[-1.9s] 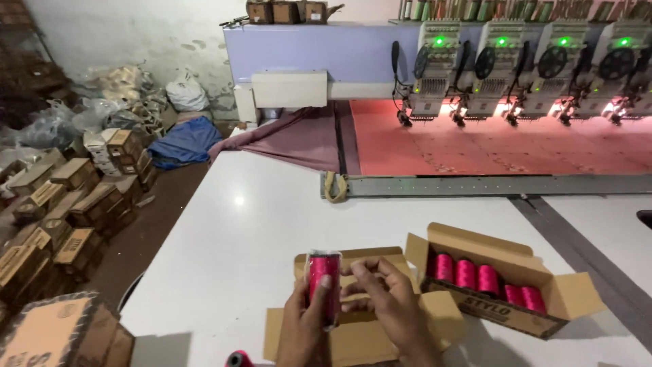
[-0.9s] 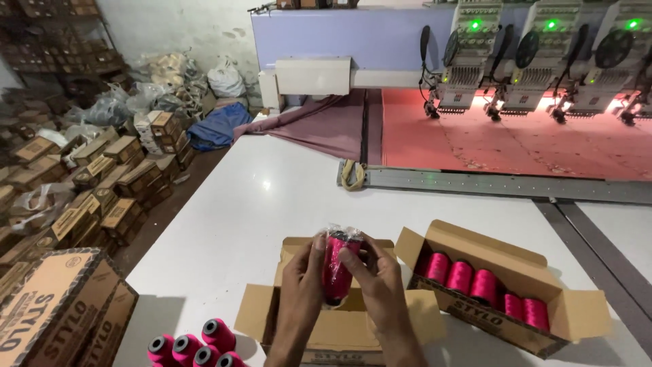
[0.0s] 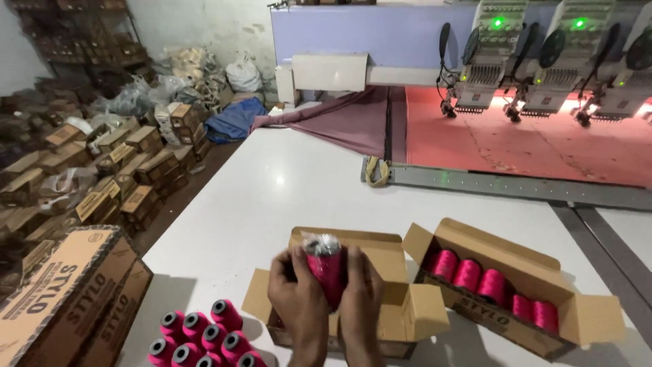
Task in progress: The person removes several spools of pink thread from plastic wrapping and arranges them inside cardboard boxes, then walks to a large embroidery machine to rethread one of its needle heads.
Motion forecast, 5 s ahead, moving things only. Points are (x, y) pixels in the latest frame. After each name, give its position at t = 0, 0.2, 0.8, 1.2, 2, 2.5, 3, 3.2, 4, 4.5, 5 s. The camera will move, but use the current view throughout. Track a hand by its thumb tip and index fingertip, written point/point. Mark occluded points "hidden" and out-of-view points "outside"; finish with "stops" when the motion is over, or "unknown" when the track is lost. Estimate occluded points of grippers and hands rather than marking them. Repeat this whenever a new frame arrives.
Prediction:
pink thread spool: (325, 270) (295, 263) (298, 285) (278, 273) (295, 265) (317, 261) (308, 273) (306, 278) (315, 262) (316, 252) (215, 288)
clear plastic wrapper: (324, 260) (297, 253) (289, 274) (265, 266) (284, 273) (255, 277) (246, 268) (254, 269) (242, 269) (248, 306) (201, 315)
left hand: (295, 248)/(304, 251) (267, 242)/(282, 244) (267, 258)/(284, 268) (243, 250)/(258, 250) (279, 271)/(283, 260) (249, 269)/(262, 258) (270, 258)/(270, 234) (279, 257)/(281, 250) (264, 257)/(270, 260) (253, 312)/(257, 324) (209, 320)/(215, 267)
right hand: (350, 248)/(331, 245) (315, 243)/(310, 232) (308, 256)/(303, 253) (305, 251)/(288, 240) (317, 241)/(292, 258) (331, 241)/(302, 235) (321, 247)/(282, 252) (315, 254)/(290, 261) (313, 251)/(314, 243) (320, 244)/(319, 231) (220, 298)/(232, 273)

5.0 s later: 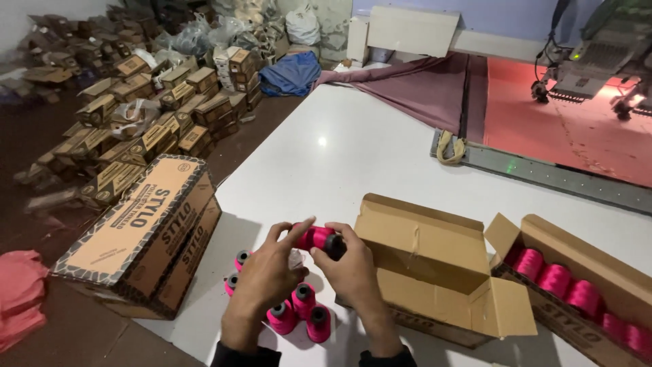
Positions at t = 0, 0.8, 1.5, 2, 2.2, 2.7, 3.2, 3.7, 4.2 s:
pink thread spool: (317, 239) (304, 230) (315, 248) stops
pink thread spool: (359, 273) (359, 273) (355, 274) (356, 272) (362, 251) (380, 240) (383, 242) (387, 259) (390, 237)
clear plastic wrapper: (295, 261) hidden hidden (308, 234) (316, 269) (352, 279) hidden hidden hidden
clear plastic wrapper: (359, 273) (359, 273) (355, 274) (356, 272) (362, 251) (381, 237) (381, 230) (374, 237) (352, 251)
left hand: (303, 267)/(311, 217) (307, 234)/(304, 220) (312, 242)/(310, 226) (319, 230)/(319, 224) (328, 237)/(333, 231) (387, 228)/(371, 214) (369, 219)/(377, 232) (363, 222)/(375, 243) (346, 221)/(339, 209)
right hand: (315, 249)/(324, 226) (366, 248)/(371, 263) (360, 265)/(368, 279) (363, 274)/(362, 279) (373, 255)/(370, 257) (391, 216)/(385, 206) (392, 221)/(387, 219) (391, 239)/(393, 234) (395, 231)/(387, 225)

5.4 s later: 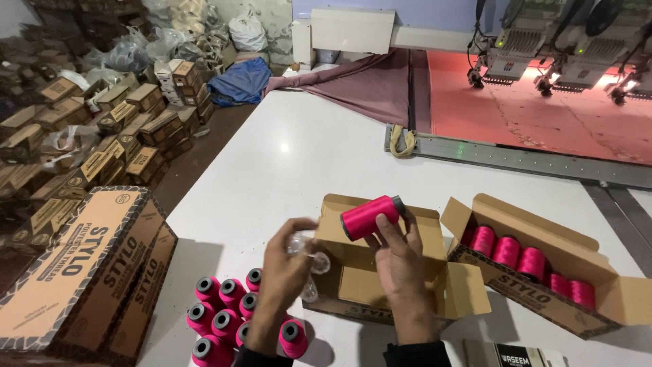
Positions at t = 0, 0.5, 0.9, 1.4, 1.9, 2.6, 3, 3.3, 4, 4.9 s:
pink thread spool: (276, 262) (276, 262) (276, 262) (276, 262) (276, 262) (276, 268) (285, 274) (300, 217) (353, 237) (350, 270)
pink thread spool: (371, 217) (363, 219) (366, 222) (398, 227) (332, 268) stops
clear plastic wrapper: (308, 259) (322, 248) (296, 240) (268, 258) (262, 255) (269, 241) (272, 232) (276, 224) (312, 266) (305, 278)
open cardboard box: (384, 265) (384, 265) (384, 265) (384, 265) (384, 265) (369, 251) (384, 251) (391, 255) stops
left hand: (317, 240)/(318, 226) (339, 238)/(335, 225) (302, 234)/(302, 234) (282, 245)/(286, 247) (257, 261)/(261, 244) (271, 257)/(275, 248) (279, 269)/(281, 259) (303, 216)/(277, 209) (325, 225)/(335, 233) (314, 269)/(314, 266)
right hand: (381, 222)/(395, 202) (360, 226)/(381, 202) (378, 223)/(388, 205) (401, 214)/(408, 212) (339, 264)/(349, 261) (366, 295)/(354, 290) (354, 290)/(362, 294) (357, 272)/(356, 258) (364, 246)/(358, 222) (364, 273)/(352, 274)

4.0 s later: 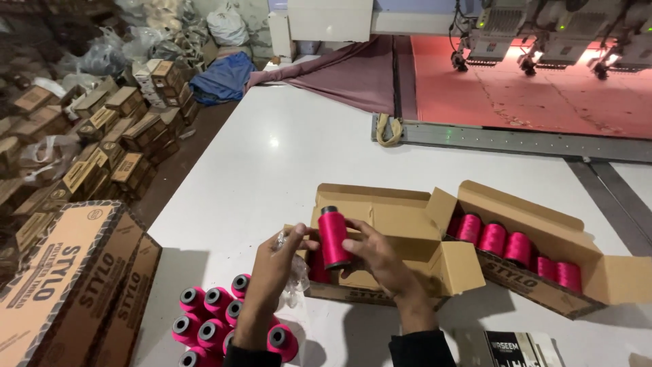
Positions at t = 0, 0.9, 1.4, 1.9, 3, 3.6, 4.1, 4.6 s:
pink thread spool: (333, 238) (336, 267) stops
pink thread spool: (242, 285) (242, 285) (249, 290) (257, 250) (357, 236) (376, 248) (358, 268) (358, 268)
clear plastic wrapper: (292, 270) (290, 280) (267, 267) (240, 251) (305, 267) (290, 263) (290, 276) (250, 300)
left hand: (302, 228)/(315, 234) (298, 271)/(299, 266) (238, 286)/(240, 286) (260, 245)/(239, 243) (321, 264)/(332, 256) (320, 260)/(316, 245) (258, 238)/(292, 227) (193, 298)/(206, 272)
right hand: (344, 246)/(340, 220) (351, 270)/(340, 271) (339, 258)/(337, 258) (298, 269)/(298, 224) (361, 229)/(343, 223) (362, 244)/(376, 237) (281, 308)/(277, 247) (245, 311)/(247, 281)

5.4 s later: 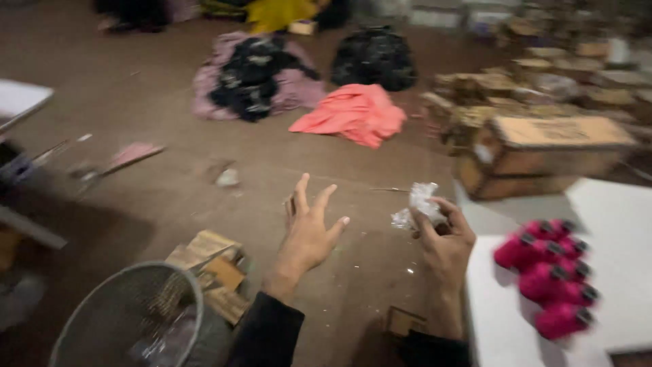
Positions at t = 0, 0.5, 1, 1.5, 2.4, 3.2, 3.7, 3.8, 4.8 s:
pink thread spool: (562, 321) (562, 321) (562, 321) (562, 321) (562, 321) (599, 319) outside outside outside
clear plastic wrapper: (419, 203) (127, 262) (71, 311) hidden hidden hidden hidden hidden hidden
left hand: (343, 219)/(330, 189) (26, 285)/(10, 267) outside (110, 229)/(110, 210) (542, 253)/(547, 214) (638, 267)/outside outside outside outside
right hand: (413, 211)/(429, 201) (119, 270)/(134, 250) (75, 290)/(85, 272) (201, 218)/(219, 196) (592, 303)/(626, 306) (597, 332)/(620, 338) outside outside outside

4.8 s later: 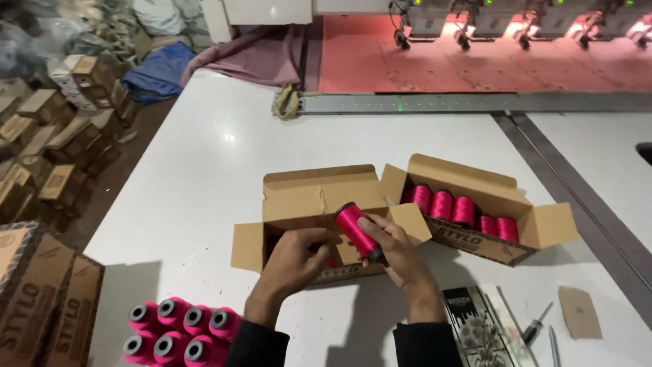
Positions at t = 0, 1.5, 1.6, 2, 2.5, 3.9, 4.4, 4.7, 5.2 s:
pink thread spool: (359, 231) (327, 246) stops
pink thread spool: (225, 323) (225, 323) (225, 323) (232, 323) (284, 266) (358, 246) stops
pink thread spool: (199, 319) hidden hidden hidden hidden (282, 247) (318, 216) (375, 213) (368, 233)
left hand: (330, 249)/(342, 244) (232, 322)/(231, 286) (221, 329)/(224, 293) (219, 327)/(215, 315) (231, 248)/(235, 258) (256, 226)/(260, 241) (309, 256)/(313, 262) (264, 286)/(258, 276) (198, 351)/(212, 324)
right hand: (356, 222)/(354, 217) (294, 249)/(298, 237) (289, 249)/(293, 238) (277, 267)/(280, 249) (279, 276)/(275, 246) (277, 280)/(277, 240) (331, 214)/(314, 220) (369, 220)/(385, 211) (376, 235)/(368, 239)

